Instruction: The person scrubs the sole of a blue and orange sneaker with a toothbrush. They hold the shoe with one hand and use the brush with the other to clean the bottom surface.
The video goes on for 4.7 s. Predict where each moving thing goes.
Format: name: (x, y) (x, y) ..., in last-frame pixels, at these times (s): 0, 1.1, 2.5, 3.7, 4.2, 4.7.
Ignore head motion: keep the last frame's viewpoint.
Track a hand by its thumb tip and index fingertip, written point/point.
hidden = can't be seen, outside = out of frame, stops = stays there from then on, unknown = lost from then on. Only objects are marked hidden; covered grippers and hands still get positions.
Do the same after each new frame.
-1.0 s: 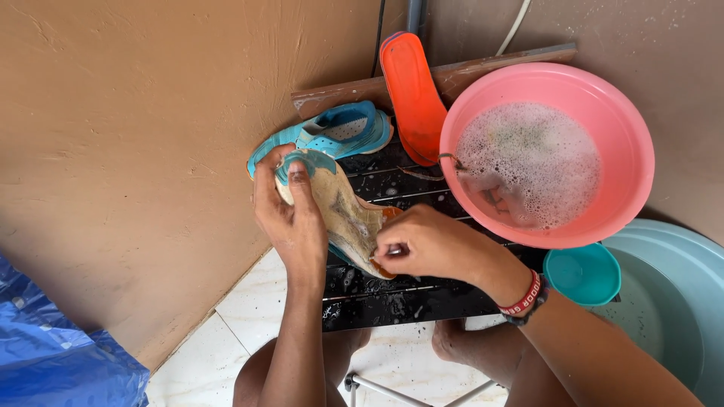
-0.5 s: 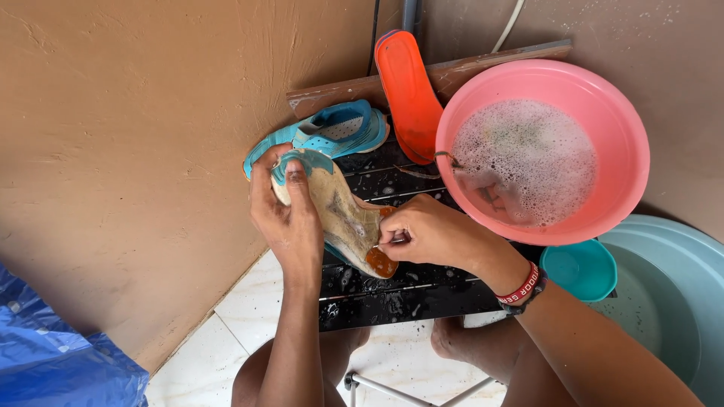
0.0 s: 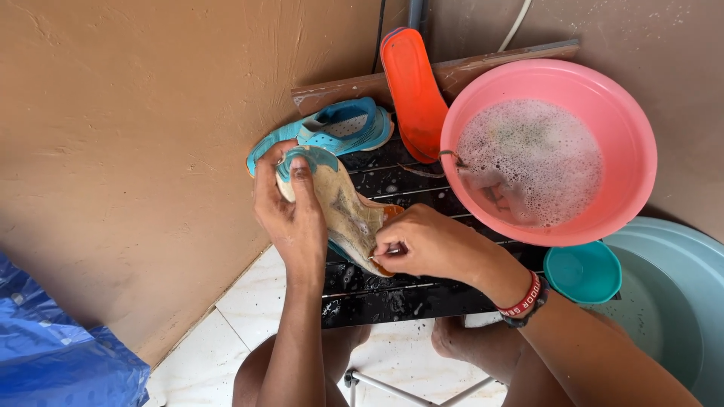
thin metal pick: (382, 254) (390, 242) (389, 241) (391, 237) (391, 230) (396, 205)
left hand: (295, 158)/(294, 141) (295, 157)/(297, 141) (295, 158)/(296, 140) (308, 154)/(300, 139) stops
right hand: (380, 257)/(385, 266) (385, 247)/(394, 257) (389, 243)/(394, 249) (393, 242)/(399, 247) (390, 236)/(392, 239) (400, 210)/(407, 214)

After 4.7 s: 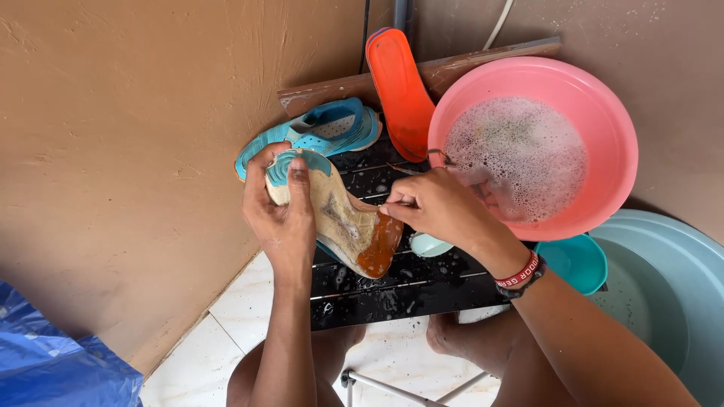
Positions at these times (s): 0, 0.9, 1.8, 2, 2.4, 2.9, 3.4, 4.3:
blue and orange sneaker: (335, 213) (334, 213) (328, 215) (329, 215) (333, 216) (331, 210) (345, 208) (314, 247)
thin metal pick: (385, 205) (376, 238) hidden hidden hidden (365, 236) (386, 217) (404, 204)
left hand: (296, 157)/(287, 142) (296, 155)/(294, 141) (305, 158)/(280, 146) (307, 158)/(281, 146) (317, 162)/(290, 146) (316, 162)/(284, 133) (343, 165)/(317, 129) (317, 211)/(253, 174)
right hand: (389, 209)/(396, 213) (373, 247)/(385, 248) (370, 238)/(377, 251) (374, 230)/(381, 246) (361, 255)/(376, 258) (365, 245)/(367, 237) (372, 223)/(381, 223) (408, 208)/(397, 212)

